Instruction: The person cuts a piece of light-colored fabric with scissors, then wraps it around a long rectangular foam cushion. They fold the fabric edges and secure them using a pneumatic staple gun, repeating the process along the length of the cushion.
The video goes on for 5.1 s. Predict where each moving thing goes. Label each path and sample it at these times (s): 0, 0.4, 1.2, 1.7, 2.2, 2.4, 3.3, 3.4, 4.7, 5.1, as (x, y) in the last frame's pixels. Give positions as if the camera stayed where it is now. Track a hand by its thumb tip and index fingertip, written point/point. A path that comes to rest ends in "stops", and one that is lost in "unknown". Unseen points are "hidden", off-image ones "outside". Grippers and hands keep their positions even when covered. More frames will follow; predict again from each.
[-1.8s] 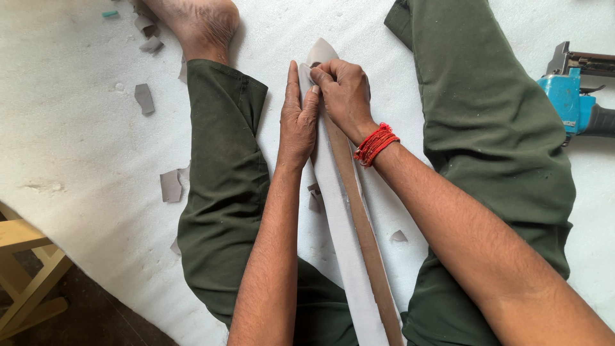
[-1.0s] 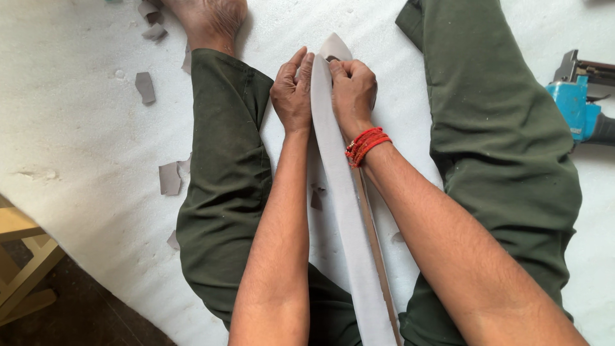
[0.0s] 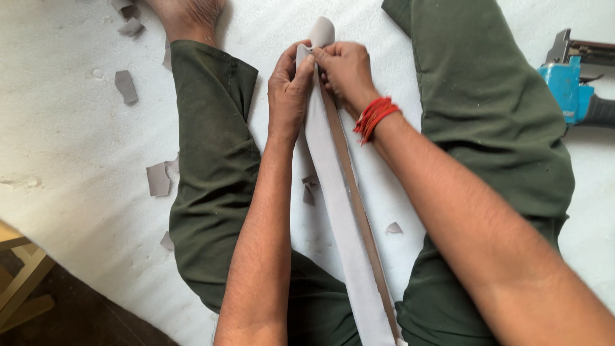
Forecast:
left hand: (309, 63)/(306, 45) (306, 60)/(303, 42) (304, 61)/(301, 41) (307, 58)/(301, 39) (306, 59)/(300, 39) (305, 60)/(300, 39) (290, 55)/(292, 48) (283, 42)/(280, 35) (330, 115)/(270, 82) (331, 141)/(269, 93)
right hand: (316, 50)/(314, 64) (315, 45)/(311, 58) (315, 52)/(312, 42) (316, 47)/(312, 51) (316, 46)/(316, 65) (314, 46)/(313, 63) (313, 50)/(311, 64) (311, 51)/(309, 64) (309, 47)/(309, 61) (296, 42)/(297, 61)

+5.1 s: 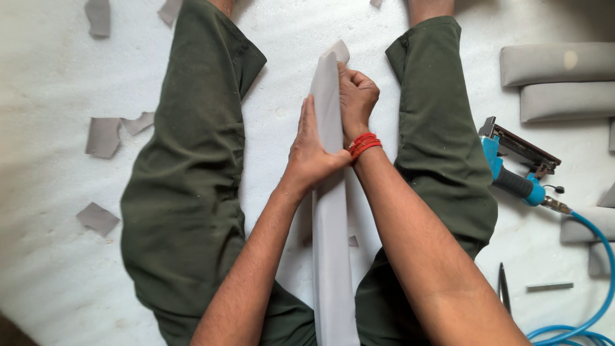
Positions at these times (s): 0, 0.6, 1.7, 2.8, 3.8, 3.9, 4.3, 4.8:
long cushion board wrapped in grey fabric: (332, 213) (330, 209) (330, 204) (334, 206) (349, 183) (355, 161) (368, 185) (368, 181)
blue pneumatic staple gun: (514, 168) (514, 168) (514, 168) (514, 168) (514, 168) (514, 168) (490, 142) (510, 111)
left hand: (347, 158)/(304, 96) (327, 58)/(327, 60) (345, 44)/(335, 24) (344, 52)/(337, 71) (432, 41)/(419, 49) (425, 34)/(416, 39) (449, 45)/(435, 48) (447, 37)/(432, 55)
right hand: (340, 64)/(333, 80) (341, 61)/(337, 71) (350, 61)/(346, 69) (351, 58)/(345, 66) (436, 52)/(424, 61) (452, 84)/(446, 90) (477, 174)/(509, 119) (497, 146)/(509, 139)

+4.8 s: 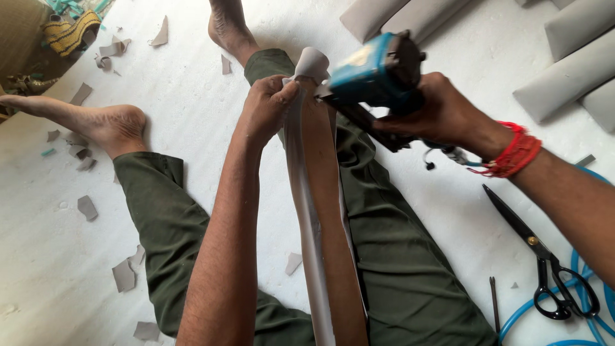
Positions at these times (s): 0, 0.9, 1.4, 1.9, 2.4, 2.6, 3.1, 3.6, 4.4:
long cushion board wrapped in grey fabric: (321, 211) (321, 209) (317, 215) (286, 240) (293, 251) stops
blue pneumatic staple gun: (382, 91) (360, 82) (424, 102) (455, 123) stops
left hand: (293, 84)/(299, 96) (297, 74)/(299, 97) (284, 106)/(273, 80) (269, 202)/(227, 169) (279, 209)/(229, 180) (281, 211)/(231, 180) stops
right hand: (382, 126)/(387, 115) (367, 112)/(371, 110) (424, 133)/(424, 89) (356, 164)/(351, 159) (247, 161)/(253, 168) (247, 159)/(252, 164) (253, 159)/(257, 160) (251, 160)/(257, 161) (251, 160)/(257, 165)

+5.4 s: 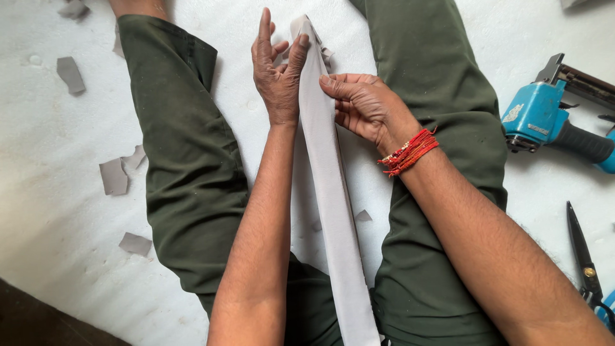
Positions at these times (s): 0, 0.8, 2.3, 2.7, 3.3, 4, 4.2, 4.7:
long cushion board wrapped in grey fabric: (331, 187) (334, 185) (330, 183) (331, 187) (342, 198) (368, 161) (364, 168) (364, 154)
blue pneumatic staple gun: (559, 117) (559, 117) (559, 117) (559, 117) (559, 117) (538, 84) (538, 82) (457, 47)
left hand: (308, 48)/(271, 19) (317, 68)/(291, 38) (313, 27)/outside (321, 71)/(291, 34) (314, 81)/(288, 41) (368, 64)/(354, 14) (372, 65)/(355, 11) (378, 69)/(359, 1)
right hand: (326, 79)/(321, 85) (329, 72)/(323, 84) (329, 71)/(323, 82) (326, 72)/(320, 86) (317, 75)/(318, 82) (506, 133)/(545, 60) (522, 111)/(543, 58) (444, 91)/(450, 61)

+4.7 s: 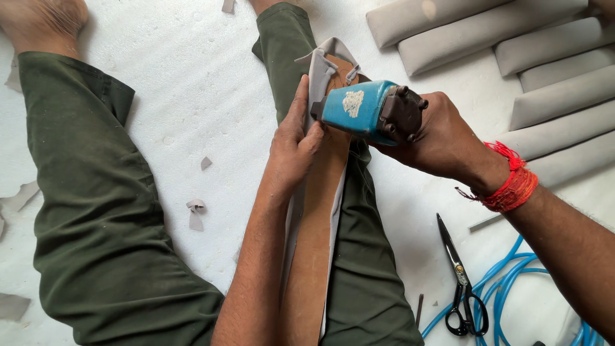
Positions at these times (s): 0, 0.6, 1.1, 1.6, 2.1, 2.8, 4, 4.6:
long cushion board wrapped in grey fabric: (313, 197) (316, 198) (317, 196) (271, 229) (275, 247) (276, 244) (273, 234) (275, 230)
blue pneumatic staple gun: (377, 115) (388, 107) (381, 89) (438, 152) (429, 169) stops
left hand: (321, 129)/(303, 78) (321, 130)/(293, 83) (322, 130)/(300, 86) (242, 141)/(210, 111) (279, 247)/(235, 202) (288, 246)/(250, 203) (242, 122)/(215, 106) (261, 153)/(233, 127)
right hand: (372, 147)/(373, 126) (383, 137)/(382, 111) (376, 120)/(377, 100) (431, 175)/(434, 128) (315, 189)/(306, 184) (260, 149)/(266, 160) (268, 161)/(269, 169) (269, 160)/(271, 170)

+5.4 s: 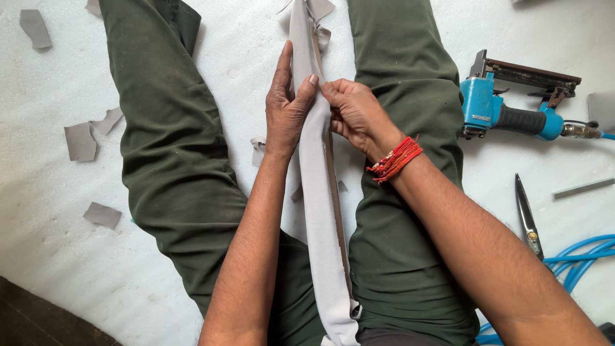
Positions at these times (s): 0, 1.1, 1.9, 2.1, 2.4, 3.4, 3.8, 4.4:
long cushion board wrapped in grey fabric: (318, 168) (311, 160) (332, 166) (355, 173) (361, 163) (352, 164) (350, 159) (354, 158)
blue pneumatic staple gun: (513, 104) (513, 104) (513, 104) (513, 104) (509, 105) (446, 80) (421, 64) (420, 90)
left hand: (315, 80)/(289, 44) (304, 19)/outside (321, 96)/(297, 47) (349, 99)/(334, 43) (360, 95)/(349, 36) (354, 101)/(340, 46) (356, 110)/(340, 47) (356, 108)/(337, 53)
right hand: (326, 83)/(321, 94) (316, 89)/(319, 99) (331, 98)/(327, 101) (372, 106)/(366, 101) (478, 125)/(522, 80) (445, 129)/(447, 102) (426, 104)/(437, 96) (427, 123)/(440, 117)

